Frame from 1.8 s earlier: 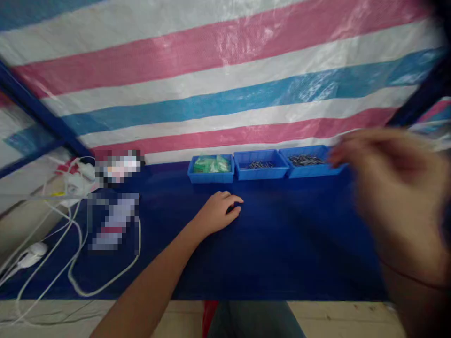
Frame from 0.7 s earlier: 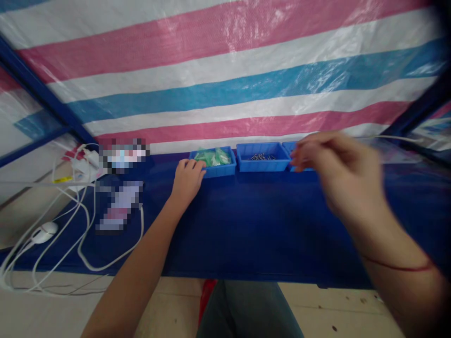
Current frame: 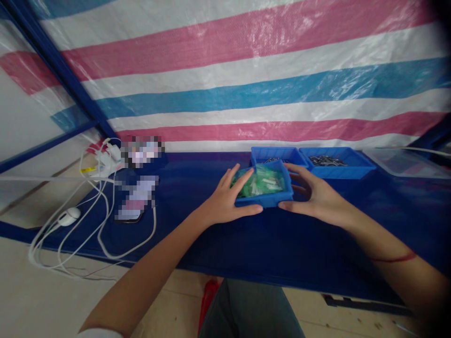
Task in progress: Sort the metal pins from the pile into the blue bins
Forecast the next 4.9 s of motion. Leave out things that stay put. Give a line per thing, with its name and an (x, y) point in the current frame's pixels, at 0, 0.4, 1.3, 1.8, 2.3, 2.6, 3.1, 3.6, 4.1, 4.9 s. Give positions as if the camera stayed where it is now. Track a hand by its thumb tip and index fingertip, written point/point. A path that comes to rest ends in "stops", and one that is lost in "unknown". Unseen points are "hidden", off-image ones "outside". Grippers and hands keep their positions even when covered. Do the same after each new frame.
small blue plastic bin: (263, 186) (283, 180) (288, 178) (327, 168) (331, 139) (242, 130) (214, 158) (230, 160) stops
bunch of small green plastic packets: (262, 181) (262, 175) (248, 192) (275, 192) (293, 194) (293, 194) (276, 197) (278, 196) (267, 197) (272, 197)
left hand: (259, 212)/(251, 170) (276, 205)/(257, 162) (234, 202)/(218, 178) (266, 207)/(253, 179) (282, 206)/(263, 161) (231, 163)/(226, 155) (209, 169)/(209, 162) (221, 170)/(223, 163) (241, 208)/(235, 178) (280, 225)/(270, 182)
right hand: (278, 203)/(278, 166) (288, 188)/(286, 154) (284, 191)/(271, 161) (322, 187)/(304, 152) (344, 166)/(368, 85) (298, 154)/(310, 108) (238, 217)/(232, 190) (240, 218)/(233, 192) (288, 211)/(281, 176) (275, 212)/(274, 186)

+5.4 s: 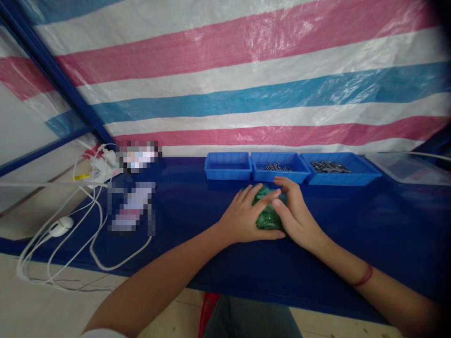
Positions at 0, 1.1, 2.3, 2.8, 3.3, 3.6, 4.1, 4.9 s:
small blue plastic bin: (280, 167) (274, 168) (289, 185) (315, 194) (346, 186) (326, 188) (289, 187) (283, 192)
small bunch of metal pins: (277, 167) (271, 168) (290, 188) (301, 198) (316, 195) (304, 202) hidden hidden
left hand: (284, 243)/(277, 194) (285, 239)/(280, 216) (287, 229)/(253, 169) (289, 232)/(264, 187) (285, 239)/(279, 199) (284, 237)/(282, 202) (284, 235)/(288, 214) (287, 236)/(291, 218)
right hand: (274, 203)/(275, 180) (283, 182)/(277, 169) (317, 207)/(307, 199) (322, 214)/(337, 162) (352, 195)/(372, 152) (326, 202)/(331, 157) (289, 197)/(273, 160) (284, 203)/(263, 175)

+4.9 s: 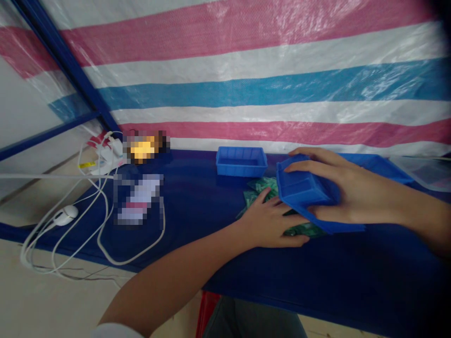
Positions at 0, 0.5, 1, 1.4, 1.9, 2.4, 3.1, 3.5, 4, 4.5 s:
small blue plastic bin: (315, 192) (308, 168) (304, 153) (292, 161) (297, 162) (299, 162) (305, 156) stops
small blue plastic bin: (376, 169) (376, 169) (376, 169) (376, 169) (376, 169) (376, 169) (368, 168) (417, 171) (412, 173) (370, 172)
bunch of small green plastic packets: (283, 208) (292, 208) (283, 208) (283, 208) (283, 208) (283, 208) (283, 208) (289, 208) (296, 212) (294, 216)
large bunch of metal pins: (368, 168) (368, 168) (368, 168) (368, 168) (368, 168) (368, 168) (352, 166) (395, 173) (357, 177) (297, 189)
left hand: (308, 239)/(311, 220) (310, 243)/(318, 218) (246, 174)/(250, 163) (229, 167)/(236, 161) (232, 168)/(241, 157) (232, 169)/(242, 160) (249, 172)/(252, 160) (278, 213)/(273, 190) (306, 244)/(285, 187) (300, 216)/(292, 184)

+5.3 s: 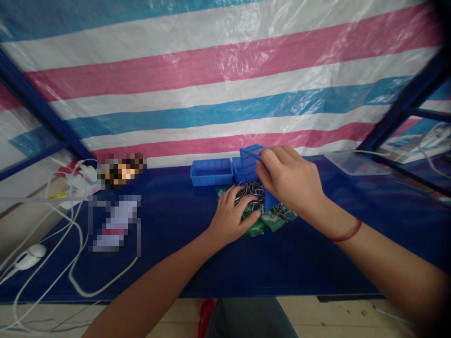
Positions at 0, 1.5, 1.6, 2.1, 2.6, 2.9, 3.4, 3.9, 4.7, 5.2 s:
small blue plastic bin: (258, 171) (303, 163) stops
left hand: (259, 214)/(256, 199) (242, 175)/(242, 172) (241, 175)/(242, 173) (238, 176)/(238, 165) (229, 179)/(227, 179) (230, 179)/(227, 180) (231, 194)/(230, 180) (251, 227)/(240, 193) (256, 236)/(245, 195) (252, 219)/(243, 194)
right hand: (264, 164)/(264, 165) (332, 161)/(340, 165) (328, 163)/(336, 167) (302, 163)/(309, 153) (274, 176)/(264, 175) (275, 177)/(264, 176) (280, 177)/(284, 170) (270, 199)/(267, 177) (262, 214)/(255, 193) (258, 237)/(249, 222)

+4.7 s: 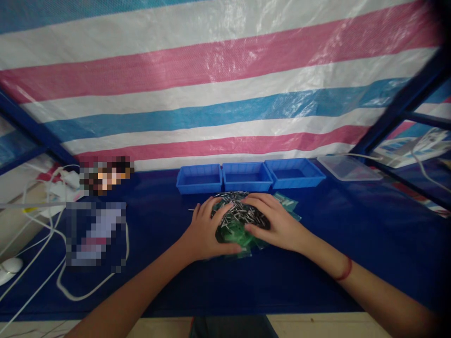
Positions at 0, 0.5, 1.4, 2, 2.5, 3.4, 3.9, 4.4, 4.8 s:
large bunch of metal pins: (238, 210) (235, 207) (223, 215) stops
small green plastic packet: hidden hidden (231, 195) (224, 196) (202, 174) (197, 182) stops
small green plastic packet: hidden hidden (207, 249) (207, 249) (207, 249) (222, 205) (226, 203) (226, 201) (208, 175)
left hand: (240, 250)/(232, 205) (236, 233)/(229, 205) (228, 200)/(228, 203) (224, 199)/(222, 207) (198, 175)/(193, 170) (227, 209)/(229, 202) (219, 198)/(223, 189) (223, 202)/(220, 199) (204, 185)/(209, 185)
right hand: (247, 227)/(241, 204) (242, 252)/(233, 236) (234, 205)/(234, 204) (234, 203)/(233, 201) (238, 196)/(235, 186) (236, 207)/(232, 207) (237, 211)/(233, 208) (241, 198)/(230, 205) (245, 197)/(243, 188)

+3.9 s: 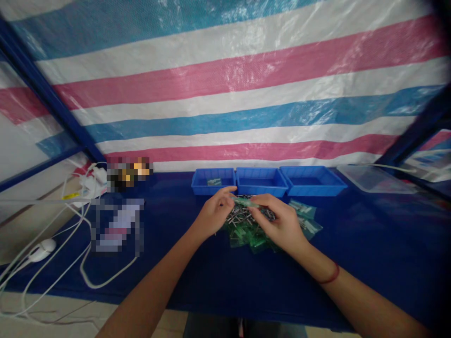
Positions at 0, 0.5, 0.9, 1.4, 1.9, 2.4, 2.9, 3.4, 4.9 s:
small green plastic packet: (242, 202) (241, 201) (224, 175) (216, 184) (213, 182) (213, 182) (213, 182) (213, 182) hidden
small green plastic packet: (239, 238) (239, 238) (239, 238) (243, 236) (236, 214) (232, 196) (234, 196) (237, 194) (216, 183)
left hand: (234, 196)/(237, 190) (238, 201)/(235, 199) (220, 184)/(225, 184) (213, 187)/(220, 183) (236, 215)/(237, 208) (224, 189)/(228, 194) (219, 193)/(225, 194) (223, 198)/(226, 195) (230, 201)/(234, 208)
right hand: (252, 210)/(248, 208) (257, 198)/(245, 205) (260, 197)/(258, 189) (242, 245)/(238, 228) (239, 206)/(237, 213) (237, 205)/(240, 208) (248, 192)/(241, 194) (251, 190)/(252, 185) (246, 194)/(251, 198)

